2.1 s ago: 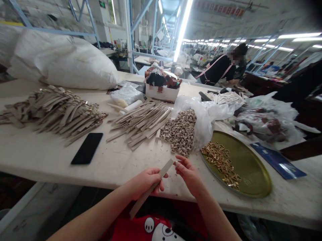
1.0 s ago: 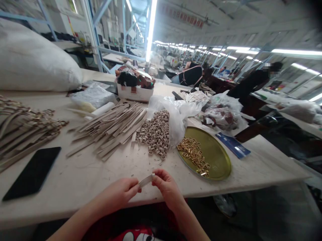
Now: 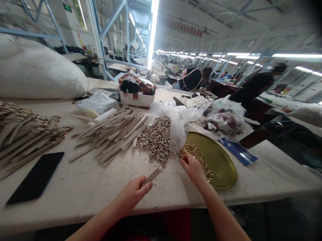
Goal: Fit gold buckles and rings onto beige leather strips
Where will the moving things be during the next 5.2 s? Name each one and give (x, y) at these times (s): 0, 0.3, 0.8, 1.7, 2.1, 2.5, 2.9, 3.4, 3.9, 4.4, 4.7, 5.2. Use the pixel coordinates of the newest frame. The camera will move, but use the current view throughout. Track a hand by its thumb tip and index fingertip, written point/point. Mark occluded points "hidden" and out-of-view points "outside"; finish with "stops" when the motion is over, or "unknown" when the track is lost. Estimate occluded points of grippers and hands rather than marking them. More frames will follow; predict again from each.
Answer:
beige leather strip: (149, 179) (144, 177) (138, 193) (138, 199) (141, 198) (138, 198) (139, 195) (140, 196) (141, 197) (140, 198) (140, 198) (140, 192)
gold buckle: (182, 158) (150, 181) (148, 183) (142, 194) (143, 196) (139, 197) (139, 196) (139, 198) (139, 197) (138, 198) (138, 198) (137, 191)
left hand: (151, 182)/(148, 190) (151, 182)/(149, 184) (138, 195)/(140, 201) (139, 197)/(140, 203) (139, 203)/(141, 206) (140, 203)/(141, 203) (140, 200)/(141, 202) (140, 202)/(139, 205) (141, 200)/(135, 206) (141, 203)/(134, 208) (142, 202)/(135, 207) (141, 195)/(135, 201)
right hand: (182, 160)/(182, 161) (149, 185)/(148, 178) (151, 182)/(149, 176) (146, 192)/(146, 189) (144, 194)/(144, 190) (142, 193)/(143, 194) (142, 194)/(142, 197) (141, 198)/(140, 198) (139, 200)/(139, 200) (145, 197)/(144, 202) (144, 197)/(143, 204) (141, 193)/(141, 198)

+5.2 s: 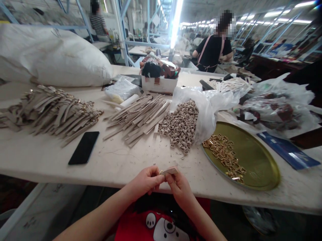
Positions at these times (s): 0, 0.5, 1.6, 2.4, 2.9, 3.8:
beige leather strip: (164, 173) (164, 175) (163, 182) (162, 173) (166, 175) (164, 159)
gold buckle: (162, 172) (162, 173) (165, 180) (164, 171) (163, 174) hidden
left hand: (166, 176)/(160, 180) (166, 178)/(157, 180) (165, 185)/(160, 188) (165, 176)/(160, 179) (168, 178)/(162, 180) (168, 157)/(164, 163)
right hand: (166, 175)/(165, 179) (165, 179)/(164, 177) (170, 185)/(170, 190) (167, 171)/(169, 177) (167, 178)/(167, 182) (177, 157)/(175, 152)

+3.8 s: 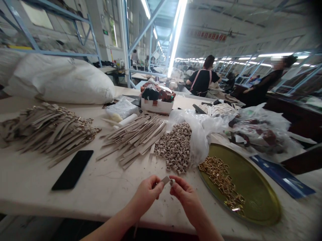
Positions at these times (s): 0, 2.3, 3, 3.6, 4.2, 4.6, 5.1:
beige leather strip: (160, 185) (154, 210) (161, 206) (161, 198) (159, 211) (144, 193) (144, 191)
gold buckle: hidden hidden (174, 198) (171, 192) (168, 188) (166, 186) (167, 185)
beige leather ring: (172, 182) hidden hidden hidden hidden (158, 188) (159, 188)
left hand: (164, 183)/(161, 190) (159, 209)/(154, 211) (163, 211)/(167, 210) (167, 195)/(163, 205) (160, 213)/(161, 196) (133, 162)/(132, 160) (131, 164)/(129, 160)
right hand: (174, 183)/(172, 177) (162, 212)/(162, 215) (168, 196)/(168, 199) (165, 191)/(166, 191) (165, 204)/(162, 202) (165, 189)/(167, 181) (169, 188)/(168, 184)

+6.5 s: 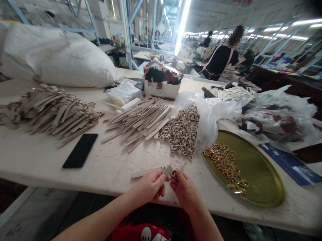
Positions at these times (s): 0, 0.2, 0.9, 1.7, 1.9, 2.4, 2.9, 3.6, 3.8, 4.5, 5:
beige leather strip: (166, 173) (166, 174) (170, 190) (173, 177) (168, 173) (170, 183) (153, 197) (159, 177) (161, 180) (169, 186) (169, 183)
gold buckle: hidden hidden hidden hidden hidden (206, 166) (168, 182) (170, 181) (169, 182) (165, 186) (165, 181)
beige leather ring: (174, 173) (171, 176) (175, 187) (170, 186) (169, 186) (166, 186) (163, 182) (160, 177) (160, 180) hidden hidden
left hand: (166, 176)/(168, 182) (168, 179)/(166, 188) (171, 192)/(171, 203) (173, 179)/(171, 171) (172, 177)/(169, 182) (177, 191)/(171, 191) (172, 184)/(167, 186) (169, 181)/(170, 185) (169, 182)/(169, 186) (169, 193)/(168, 198) (170, 186)/(164, 190)
right hand: (177, 171)/(173, 172) (174, 173)/(168, 170) (174, 183)/(170, 179) (175, 178)/(175, 173) (208, 167)/(206, 165) (209, 169)/(207, 171) (170, 188)/(168, 191) (167, 186)/(167, 177) (171, 184)/(171, 181) (171, 189)/(169, 191) (170, 184)/(170, 188)

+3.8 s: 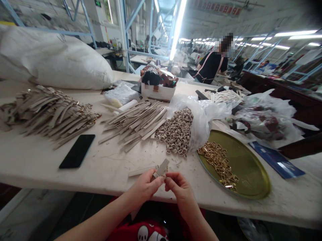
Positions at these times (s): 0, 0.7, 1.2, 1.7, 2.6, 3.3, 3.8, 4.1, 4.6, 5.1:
beige leather strip: (157, 175) (164, 181) (165, 178) (164, 182) (159, 176) (161, 177) (157, 191) (153, 195) (156, 196) (158, 195)
gold buckle: (165, 177) (161, 181) (161, 178) (157, 182) hidden (163, 178) (164, 187) (169, 187) (171, 192) (169, 193)
beige leather ring: (156, 175) hidden hidden hidden hidden hidden hidden (159, 193) (160, 194) hidden
left hand: (164, 177)/(165, 180) (164, 187)/(163, 192) (165, 180)/(160, 185) (167, 185)/(162, 181) (163, 179)/(160, 187) (160, 179)/(157, 176) (160, 188)/(156, 189) (158, 202)/(155, 200) (158, 200)/(160, 200) (159, 196)/(162, 196)
right hand: (167, 179)/(167, 176) (166, 183)/(164, 185) (165, 179)/(166, 183) (170, 180)/(168, 186) (167, 174)/(166, 171) (168, 175)/(165, 179) (160, 195)/(160, 193) (162, 192)/(163, 194) (163, 193)/(165, 190) (163, 194)/(162, 196)

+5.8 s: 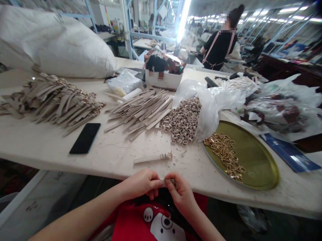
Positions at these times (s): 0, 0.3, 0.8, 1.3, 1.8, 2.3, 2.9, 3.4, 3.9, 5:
beige leather strip: (164, 183) (161, 183) (158, 151) (148, 148) stops
beige leather strip: hidden hidden hidden hidden (127, 179) (148, 196) (166, 163) (168, 161) (168, 161) (165, 162)
gold buckle: (173, 181) (172, 182) (170, 169) (168, 158) (167, 149) stops
gold buckle: hidden hidden hidden hidden hidden hidden hidden hidden (208, 145) (168, 167)
beige leather ring: hidden hidden hidden hidden (184, 144) (181, 147) (168, 162) hidden hidden (164, 162)
left hand: (165, 184)/(158, 192) (164, 185)/(159, 194) (157, 151)/(153, 153) (149, 125)/(149, 125) (143, 139)/(140, 140) (166, 177)/(166, 175) (167, 164)/(166, 172) (170, 166)/(169, 171) (173, 165)/(168, 171) (167, 161)/(166, 170)
right hand: (167, 181)/(165, 182) (165, 182)/(163, 183) (163, 148)/(160, 151) (163, 147)/(162, 144) (184, 147)/(182, 144) (181, 148)/(181, 150) (171, 162)/(170, 154) (195, 157)/(196, 151) (211, 153)/(208, 154) (170, 166)/(169, 161)

